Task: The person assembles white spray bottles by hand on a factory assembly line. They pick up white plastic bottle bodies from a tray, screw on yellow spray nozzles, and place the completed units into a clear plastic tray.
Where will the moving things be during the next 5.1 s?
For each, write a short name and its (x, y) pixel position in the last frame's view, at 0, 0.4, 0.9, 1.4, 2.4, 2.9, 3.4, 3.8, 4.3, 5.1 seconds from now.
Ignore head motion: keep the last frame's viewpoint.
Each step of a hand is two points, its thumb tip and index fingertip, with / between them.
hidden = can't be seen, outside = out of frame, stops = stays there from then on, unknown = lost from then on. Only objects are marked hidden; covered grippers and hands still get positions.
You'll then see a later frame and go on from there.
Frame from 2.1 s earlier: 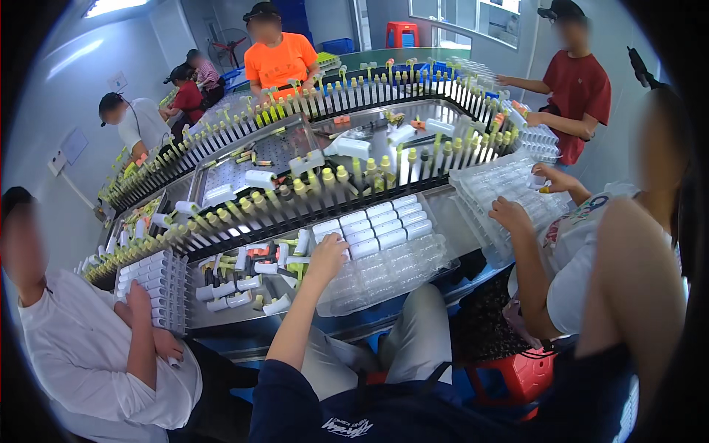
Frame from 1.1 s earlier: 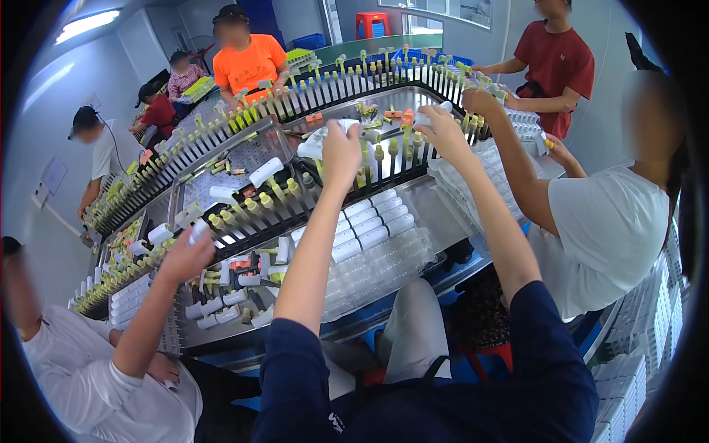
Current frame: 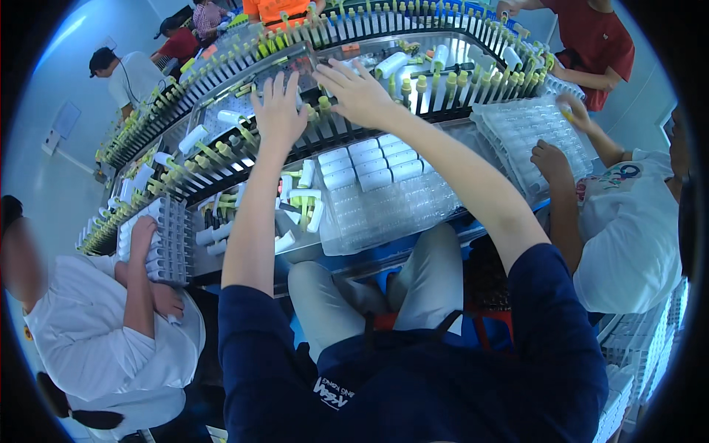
white plastic bottle body: (340, 178) (340, 178) (342, 172) (326, 73) hidden hidden hidden hidden hidden hidden
white plastic bottle body: (376, 179) (376, 179) (371, 180) (366, 146) (276, 96) hidden hidden hidden hidden hidden
white plastic bottle body: (337, 167) (337, 167) (337, 167) (337, 167) (337, 167) (340, 159) (350, 98) (333, 70) (278, 85) hidden
white plastic bottle body: (407, 169) (407, 169) (407, 169) (407, 169) (407, 169) (407, 169) (407, 169) (410, 157) (419, 141) (332, 72)
left hand: (302, 104)/(296, 79) (348, 174)/(343, 170) (345, 178)/(343, 167) (318, 79)/(330, 62) (255, 110)/(246, 98) (348, 162)/(344, 155) (347, 110)/(345, 94) (327, 73)/(325, 64) (286, 87)/(274, 90) (395, 163)/(391, 153)
right hand: (331, 101)/(316, 75) (373, 180)/(374, 171) (369, 185)/(368, 174) (369, 147)/(371, 136) (320, 108)/(314, 76) (395, 173)/(398, 160) (400, 171)/(403, 157) (398, 164)/(404, 150) (409, 146)/(418, 132) (317, 102)/(313, 87)

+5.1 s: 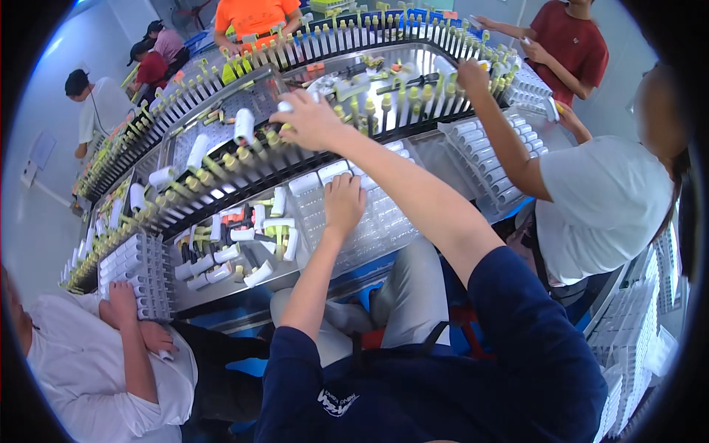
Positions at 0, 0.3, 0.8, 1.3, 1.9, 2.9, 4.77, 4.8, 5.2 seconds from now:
white plastic bottle body: (295, 103) (266, 115) hidden hidden hidden hidden hidden hidden hidden
white plastic bottle body: (341, 188) (343, 186) (330, 150) (259, 114) (197, 150) hidden hidden hidden hidden
white plastic bottle body: (371, 180) (371, 180) (371, 180) (371, 180) (363, 170) (324, 95) hidden hidden hidden
white plastic bottle body: (337, 179) (337, 179) (337, 179) (337, 179) (337, 179) (338, 177) (229, 114) (228, 115) (194, 147)
left hand: (363, 192)/(359, 182) (356, 190)/(353, 179) (323, 160)/(325, 145) (252, 116)/(253, 102) (233, 153)/(221, 139) (341, 182)/(335, 172) (234, 115)/(223, 110) (230, 116)/(219, 110) (200, 153)/(182, 137)
right hand: (280, 136)/(275, 120) (358, 177)/(356, 166) (369, 196)/(371, 179) (366, 190)/(364, 173) (370, 180)/(367, 169) (316, 110)/(309, 85) (361, 177)/(365, 160) stops

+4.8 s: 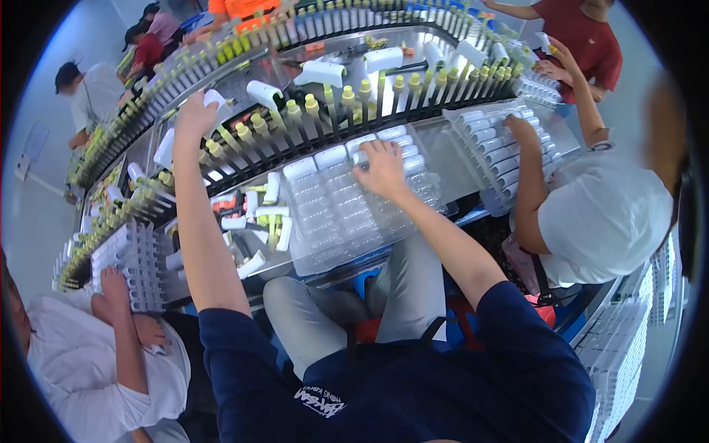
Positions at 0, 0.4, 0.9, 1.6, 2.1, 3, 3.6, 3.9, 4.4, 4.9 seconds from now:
white plastic bottle body: (213, 100) (176, 138) hidden hidden hidden hidden hidden hidden hidden hidden
white plastic bottle body: (367, 155) (367, 155) (361, 150) (374, 132) (341, 55) hidden hidden hidden hidden hidden
white plastic bottle body: (299, 168) (299, 168) (299, 168) (299, 168) (299, 168) (296, 162) (323, 52) (292, 64) (239, 92) hidden
white plastic bottle body: (411, 164) (411, 164) (411, 164) (411, 164) (411, 164) (402, 165) (396, 156) (397, 157) (403, 127) (381, 50)
left hand: (215, 102)/(203, 95) (182, 143)/(163, 128) (312, 164)/(303, 156) (315, 164)/(307, 157) (310, 164)/(303, 158) (310, 161)/(302, 152) (326, 44)/(308, 50) (306, 64)/(291, 66) (251, 87)/(235, 97) (328, 182)/(326, 167)
right hand: (357, 168)/(362, 150) (352, 166)/(358, 148) (352, 158)/(360, 141) (369, 137)/(380, 124) (335, 58)/(337, 57) (397, 175)/(405, 163) (401, 167)/(396, 154) (400, 166)/(394, 151) (402, 136)/(400, 121) (388, 58)/(378, 42)

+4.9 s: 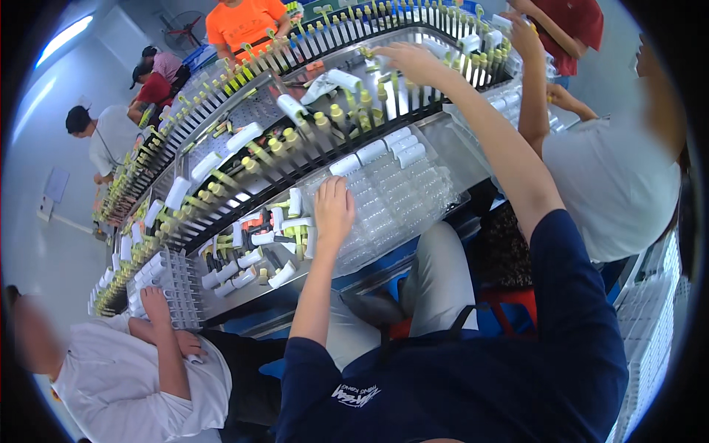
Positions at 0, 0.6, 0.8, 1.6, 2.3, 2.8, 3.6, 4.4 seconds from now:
white plastic bottle body: (345, 166) (345, 166) (350, 159) (349, 159) (349, 158) (352, 140) (299, 75) hidden
white plastic bottle body: (411, 155) (411, 155) (411, 155) (414, 145) (417, 136) (419, 144) (421, 137) (375, 56)
left hand: (348, 193)/(344, 179) (353, 161)/(347, 154) (355, 159)/(349, 153) (352, 160)/(346, 154) (353, 159)/(345, 150) (353, 143)/(340, 138) (311, 77)/(297, 79) (381, 149)/(373, 135)
right hand: (388, 66)/(376, 52) (384, 142)/(382, 116) (406, 161)/(413, 142) (400, 157)/(416, 141) (409, 145)/(423, 131) (413, 140)/(424, 138) (412, 139)/(424, 136) (386, 64)/(377, 47)

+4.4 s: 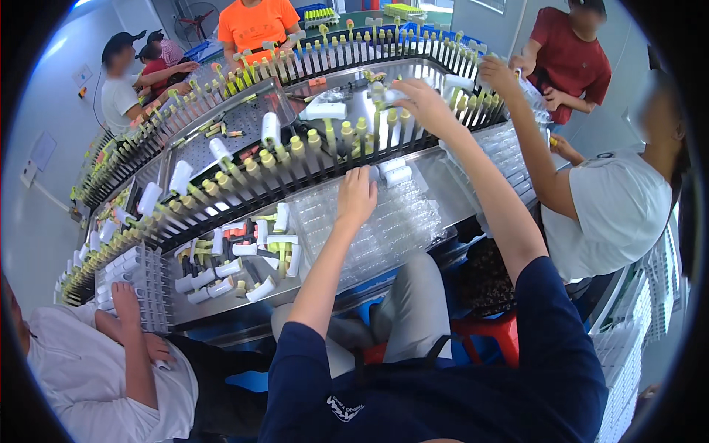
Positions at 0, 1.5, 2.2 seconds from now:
white plastic bottle body: (367, 174) (366, 169) (384, 79)
left hand: (373, 183)/(368, 169) (371, 168)/(362, 162) (393, 79)/(379, 79)
right hand: (396, 103)/(391, 85) (387, 181)/(390, 170) (389, 179)/(397, 166)

